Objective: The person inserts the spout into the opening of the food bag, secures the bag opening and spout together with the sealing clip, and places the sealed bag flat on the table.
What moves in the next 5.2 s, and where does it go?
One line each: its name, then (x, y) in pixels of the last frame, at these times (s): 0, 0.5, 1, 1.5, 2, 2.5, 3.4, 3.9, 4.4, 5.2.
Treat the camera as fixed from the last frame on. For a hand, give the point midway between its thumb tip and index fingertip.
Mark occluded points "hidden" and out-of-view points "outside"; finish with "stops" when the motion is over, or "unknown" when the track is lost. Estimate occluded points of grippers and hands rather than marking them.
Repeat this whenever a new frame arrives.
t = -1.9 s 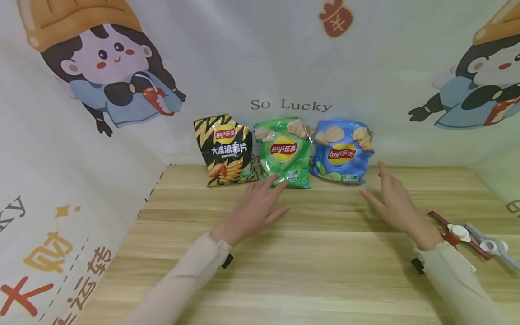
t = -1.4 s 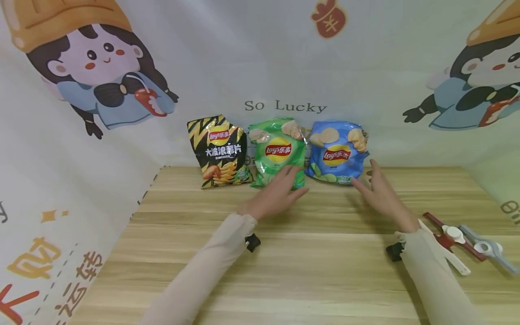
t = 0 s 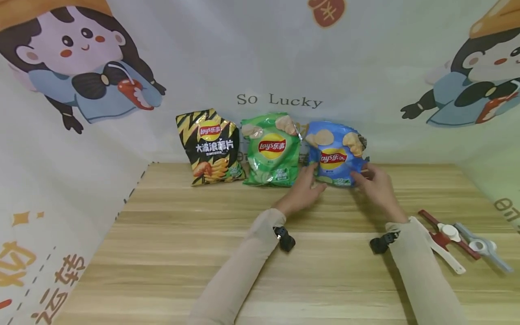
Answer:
blue Lay's chip bag: (336, 155) (342, 155) (337, 158) (320, 164) (305, 174) (293, 198) (291, 237) (292, 240) (290, 237) (293, 231)
left hand: (311, 172) (309, 163) (310, 162) (296, 169) (279, 177) (269, 200) (267, 228) (270, 235) (266, 236) (255, 231)
right hand: (340, 172) (350, 174) (347, 173) (332, 177) (320, 187) (310, 208) (303, 234) (306, 238) (311, 236) (355, 215)

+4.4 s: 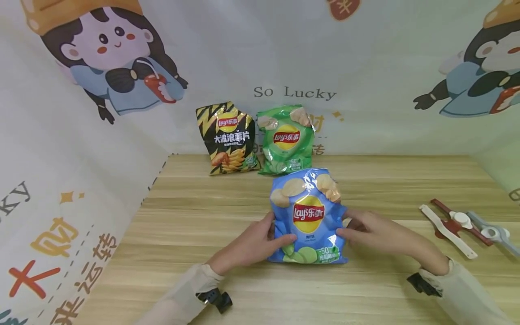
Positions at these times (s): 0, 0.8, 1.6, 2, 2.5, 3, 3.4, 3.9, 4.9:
white sealing clip: (447, 232) hidden (443, 228) (440, 233) (425, 234) (390, 238) (377, 251) (353, 244) (352, 237)
red spout: (451, 227) hidden (450, 227) (445, 230) (432, 232) (396, 238) (380, 249) (350, 237) (348, 228)
left hand: (281, 222) (272, 217) (297, 218) (325, 221) (337, 225) (337, 213) (336, 228) (311, 219) (299, 220)
right hand: (325, 222) (368, 202) (422, 211) (416, 223) (399, 226) (370, 234) (357, 244) (332, 230) (330, 222)

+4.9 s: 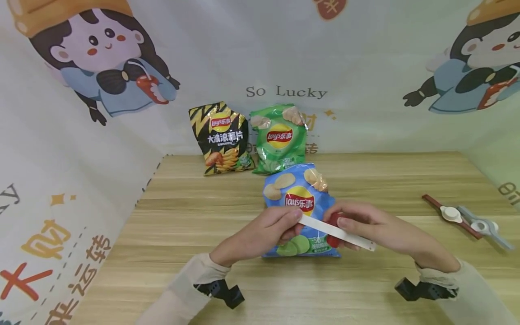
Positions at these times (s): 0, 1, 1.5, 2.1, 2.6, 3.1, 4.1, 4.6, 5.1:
white sealing clip: (336, 232) (328, 229) (321, 220) (319, 224) (320, 228) (312, 230) (309, 228) (308, 233) (304, 253)
red spout: (337, 224) (334, 221) (329, 214) (328, 217) (327, 223) (316, 237) (321, 225) (323, 219) (333, 206)
left hand: (291, 218) (293, 218) (288, 213) (292, 212) (288, 213) (292, 209) (289, 207) (285, 210) (279, 231)
right hand: (321, 219) (318, 217) (313, 213) (312, 214) (313, 217) (302, 228) (306, 224) (313, 212) (325, 201)

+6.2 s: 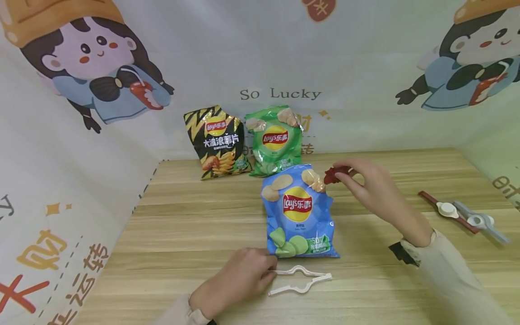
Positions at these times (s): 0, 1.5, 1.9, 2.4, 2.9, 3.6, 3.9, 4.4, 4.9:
blue Lay's chip bag: (298, 212) (298, 212) (299, 212) (300, 213) (301, 208) (298, 199) (297, 202) (290, 208) (285, 210)
red spout: (335, 175) (337, 170) (333, 173) (335, 173) (333, 173) (327, 173) (324, 176) (316, 186) (311, 190)
left hand: (267, 264) (289, 176) (283, 164) (282, 169) (283, 167) (280, 170) (299, 174) (298, 186) (300, 194)
right hand: (323, 172) (325, 166) (322, 169) (324, 169) (323, 168) (320, 170) (313, 175) (305, 185) (300, 189)

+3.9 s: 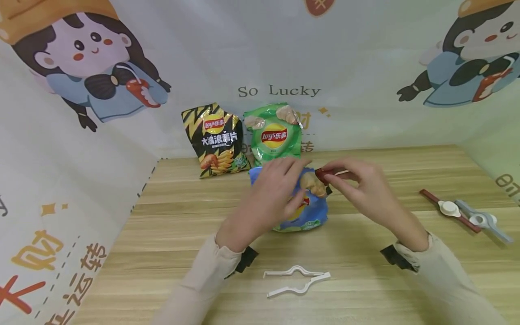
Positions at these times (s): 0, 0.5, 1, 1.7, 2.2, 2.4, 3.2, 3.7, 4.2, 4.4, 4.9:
blue Lay's chip bag: (296, 202) (289, 208) (284, 210) (282, 210) (280, 209) (280, 209) (277, 210) (274, 211) (274, 211) stops
white sealing clip: (298, 280) (298, 280) (298, 280) (298, 280) (298, 280) (298, 280) (298, 280) (295, 282) (294, 271) (293, 267) (304, 248)
red spout: (323, 175) (316, 185) (311, 189) (309, 188) (307, 188) (306, 185) (303, 187) (299, 187) (298, 187) (299, 186) (295, 183)
left hand: (298, 173) (297, 185) (299, 194) (298, 193) (295, 191) (292, 190) (289, 190) (286, 190) stops
right hand: (312, 174) (304, 185) (299, 188) (299, 187) (301, 183) (304, 180) (295, 251) (288, 274) (295, 271) (293, 268) (300, 250)

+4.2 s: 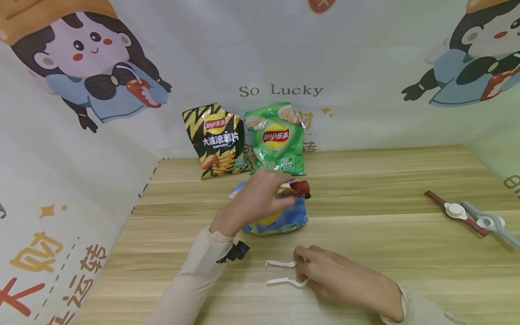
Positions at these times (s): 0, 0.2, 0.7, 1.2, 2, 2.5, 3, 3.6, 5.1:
blue Lay's chip bag: (275, 212) (275, 212) (272, 210) (270, 210) (275, 211) (286, 218) (288, 221) (292, 222) (293, 219)
white sealing clip: (297, 274) (295, 270) (306, 251) (328, 221) (321, 187) (307, 190) (305, 195) (309, 200) (312, 195)
red spout: (301, 188) (301, 188) (297, 184) (296, 183) (294, 183) (316, 191) (315, 194) (321, 199) (325, 197)
left hand: (287, 191) (287, 191) (284, 190) (284, 188) (287, 188) (298, 196) (302, 199) (307, 195) (300, 186)
right hand: (297, 274) (295, 271) (302, 253) (324, 220) (319, 194) (307, 204) (305, 209) (308, 194) (306, 197)

